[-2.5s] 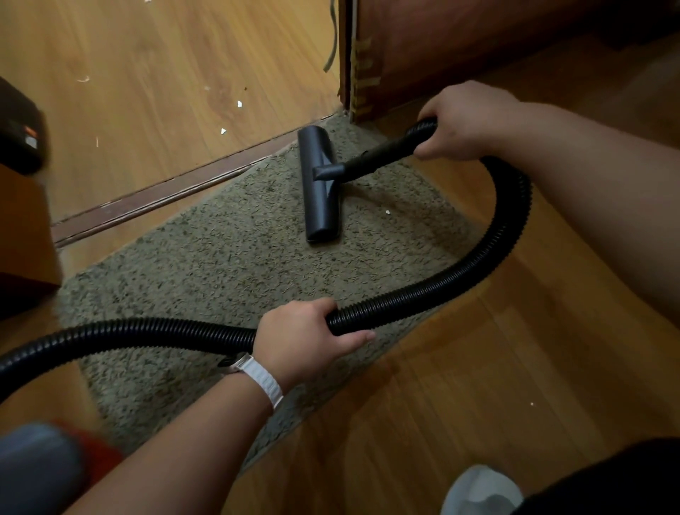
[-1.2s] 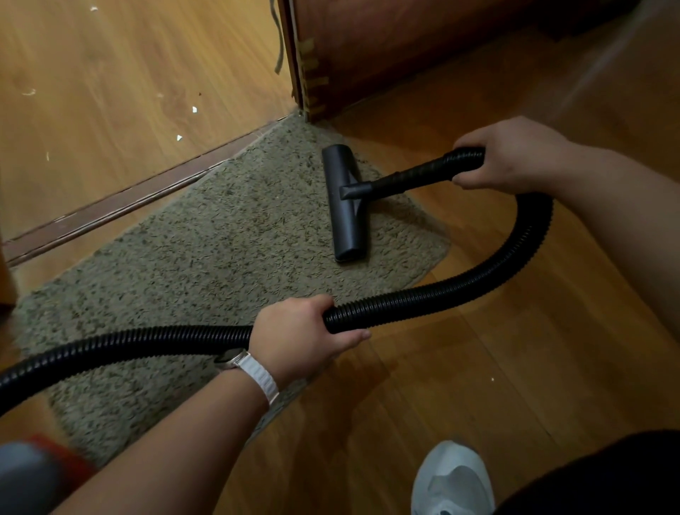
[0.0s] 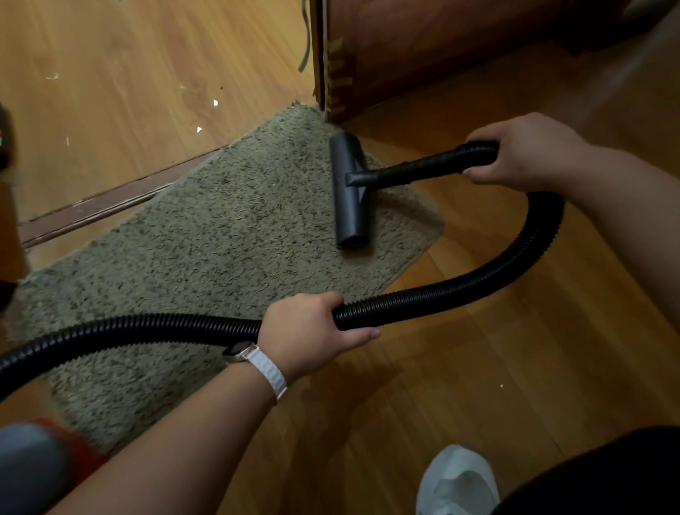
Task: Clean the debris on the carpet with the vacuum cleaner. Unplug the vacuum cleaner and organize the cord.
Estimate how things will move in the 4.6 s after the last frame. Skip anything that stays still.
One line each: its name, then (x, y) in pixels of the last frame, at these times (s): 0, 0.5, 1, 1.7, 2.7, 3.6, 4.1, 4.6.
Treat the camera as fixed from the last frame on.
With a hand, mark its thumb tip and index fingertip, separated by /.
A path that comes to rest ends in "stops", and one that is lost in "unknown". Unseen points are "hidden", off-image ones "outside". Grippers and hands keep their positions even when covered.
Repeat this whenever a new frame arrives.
black vacuum hose with floor nozzle: (430, 298) (430, 309) (435, 307) (392, 303) (345, 342) (197, 357) stops
left hand: (379, 328)/(333, 319) (383, 331)/(335, 321) (382, 331)/(334, 321) (350, 333)/(304, 327) (287, 351)/(256, 333) (109, 343)/(102, 289) outside outside
right hand: (464, 169)/(462, 158) (458, 194)/(452, 186) (468, 176)/(460, 162) (397, 163)/(400, 157) (360, 238)/(354, 219) (221, 253)/(198, 211) outside outside

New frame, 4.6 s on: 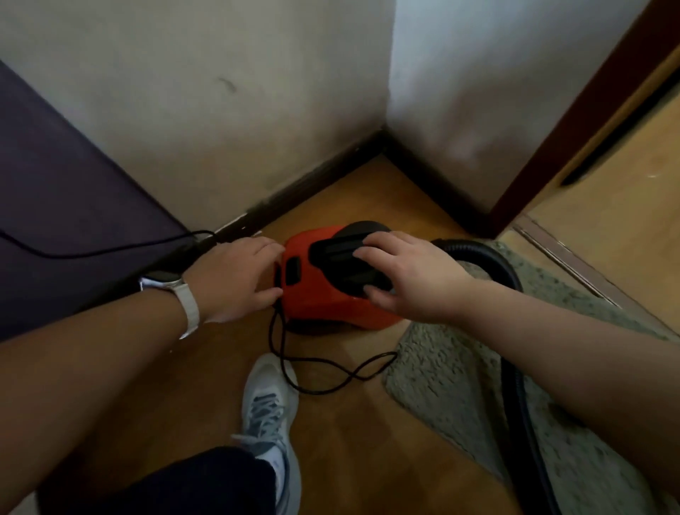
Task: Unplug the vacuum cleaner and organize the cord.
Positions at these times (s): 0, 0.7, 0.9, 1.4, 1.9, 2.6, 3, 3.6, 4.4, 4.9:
black power cord with plug: (292, 359) (292, 359) (292, 359) (292, 359) (292, 359) (292, 359) (292, 359) outside outside (407, 245)
left hand: (287, 290)/(286, 243) (292, 278)/(304, 230) (293, 277)/(306, 230) (283, 277)/(289, 233) (173, 278)/(181, 217) outside outside outside outside (256, 137)/(236, 166)
right hand: (366, 290)/(357, 254) (319, 262)/(322, 238) (318, 260)/(320, 237) (322, 274)/(313, 234) (271, 280)/(254, 224) outside outside outside (279, 181)/(294, 219) (486, 272)/(489, 302)

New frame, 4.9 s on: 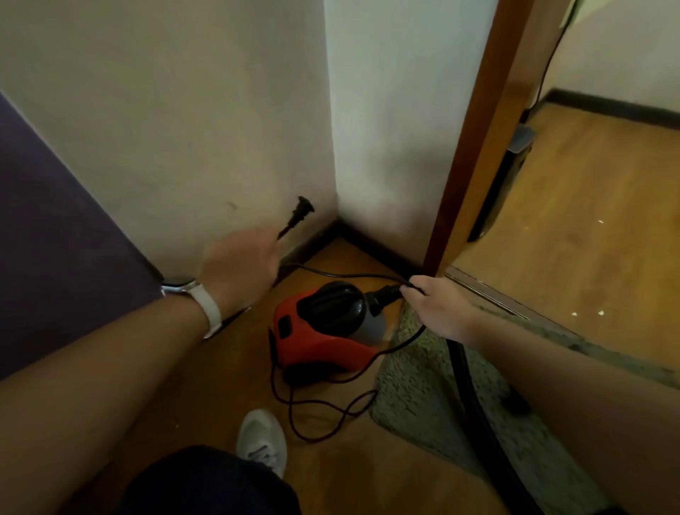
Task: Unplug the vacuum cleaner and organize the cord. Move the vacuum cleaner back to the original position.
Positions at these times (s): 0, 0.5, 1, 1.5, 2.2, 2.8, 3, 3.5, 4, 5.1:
red canister vacuum cleaner: (327, 331) (327, 331) (327, 331) (327, 331) (324, 334) (322, 336) (329, 335) (358, 332) (412, 309) outside
black vacuum hose with floor nozzle: (473, 409) (473, 409) (473, 409) (473, 409) (456, 352) (459, 383) (462, 376) (509, 372) (634, 343) hidden
black power cord with plug: (356, 276) (406, 332) (425, 331) (422, 301) (329, 296) (325, 299) (333, 300) (345, 317) (369, 300) (671, 234)
left hand: (279, 234)/(266, 248) (442, 273)/(428, 284) (461, 325)/(472, 305) (434, 314)/(427, 311) (348, 301)/(344, 286) (336, 305)/(339, 299) (358, 304)/(356, 301) (386, 284)/(381, 282) (460, 215)/(461, 212) unknown
right hand: (400, 286)/(408, 304) (438, 271)/(440, 285) (455, 279)/(456, 292) (449, 292)/(447, 305) (443, 364)/(465, 349) (449, 395)/(465, 394) (453, 383)/(466, 382) (503, 380)/(518, 379) (629, 348)/(652, 347) unknown

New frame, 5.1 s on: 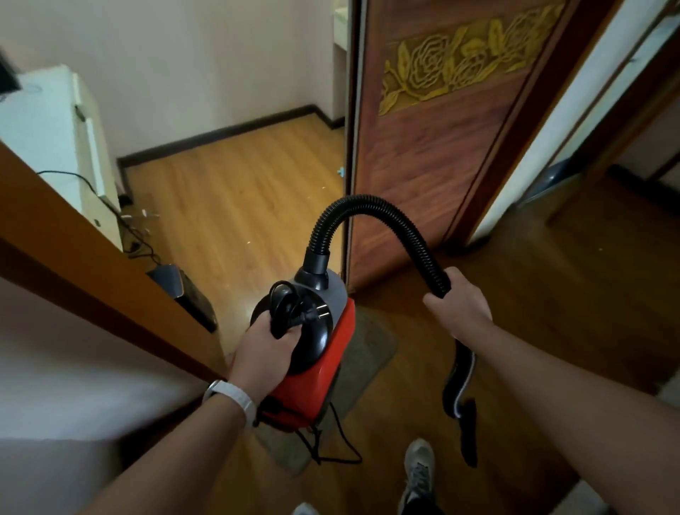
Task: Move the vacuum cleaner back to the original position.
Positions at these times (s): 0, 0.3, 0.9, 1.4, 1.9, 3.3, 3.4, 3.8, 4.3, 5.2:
red canister vacuum cleaner: (308, 350) (380, 330) (662, 270) outside outside outside outside outside outside outside
black vacuum hose with floor nozzle: (436, 278) (527, 265) outside outside outside outside outside outside outside outside
black power cord with plug: (285, 310) (357, 276) (629, 209) outside outside outside outside outside outside outside
left hand: (295, 317)/(294, 326) (373, 288)/(366, 300) (653, 226)/(640, 232) outside outside outside outside outside outside outside
right hand: (428, 295)/(436, 283) (517, 273)/(530, 248) outside outside outside outside outside outside outside outside

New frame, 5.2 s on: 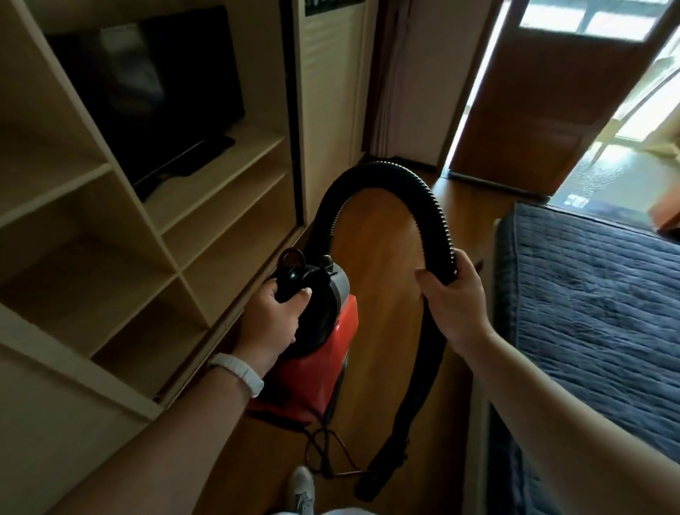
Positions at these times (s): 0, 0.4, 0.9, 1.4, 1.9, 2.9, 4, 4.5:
red canister vacuum cleaner: (310, 345) (304, 257) (347, 206) (381, 160) (385, 122) (433, 90) (474, 73) (515, 74)
black vacuum hose with floor nozzle: (440, 265) (441, 217) (440, 164) (462, 125) (459, 101) (488, 77) (523, 60) (566, 67)
black power cord with plug: (292, 274) (310, 207) (344, 165) (380, 127) (392, 99) (435, 73) (486, 62) (528, 61)
left hand: (306, 286)/(302, 297) (318, 218)/(313, 225) (351, 174)/(348, 178) (384, 133)/(380, 139) (395, 105)/(391, 109) (437, 78)/(435, 80) (486, 65)/(484, 66) (527, 66)/(526, 65)
right hand: (418, 271)/(428, 261) (423, 221)/(432, 215) (428, 167)/(435, 160) (450, 128)/(458, 124) (449, 103)/(455, 103) (480, 78)/(484, 75) (518, 61)/(521, 59) (560, 68)/(564, 66)

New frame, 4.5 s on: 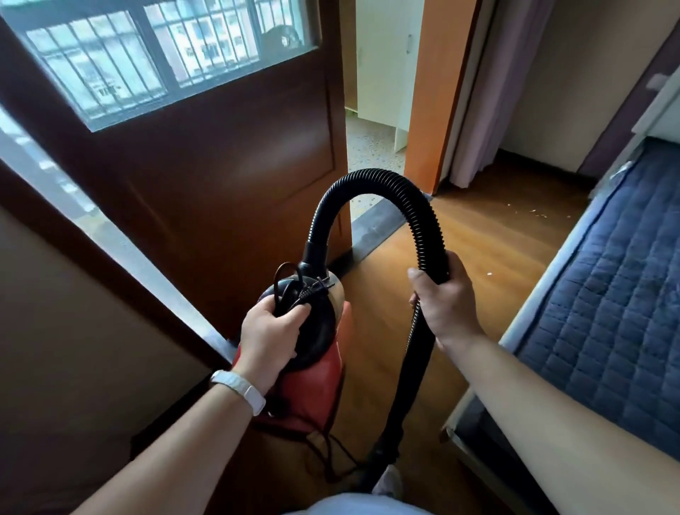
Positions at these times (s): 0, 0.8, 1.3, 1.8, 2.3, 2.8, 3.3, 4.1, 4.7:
red canister vacuum cleaner: (306, 356) (363, 202) (396, 160) (458, 123) (502, 105) (533, 86) (566, 79) (604, 63) (587, 84)
black vacuum hose with floor nozzle: (432, 265) (465, 152) (490, 129) (543, 90) (595, 66) (630, 43) (650, 44) (676, 33) (652, 55)
black power cord with plug: (290, 289) (368, 163) (405, 129) (461, 97) (508, 77) (548, 68) (576, 60) (609, 48) (591, 79)
left hand: (304, 302)/(302, 305) (373, 173)/(372, 172) (410, 137)/(408, 138) (465, 106)/(464, 106) (511, 84)/(511, 84) (550, 73)/(544, 76) (578, 65)/(573, 68) (612, 53)/(609, 53) (595, 81)/(595, 82)
right hand: (411, 269)/(424, 266) (450, 157)/(457, 151) (477, 131)/(484, 128) (531, 94)/(538, 87) (581, 71)/(589, 65) (616, 49)/(622, 44) (638, 49)/(646, 44) (663, 38)/(671, 32) (641, 61)/(646, 57)

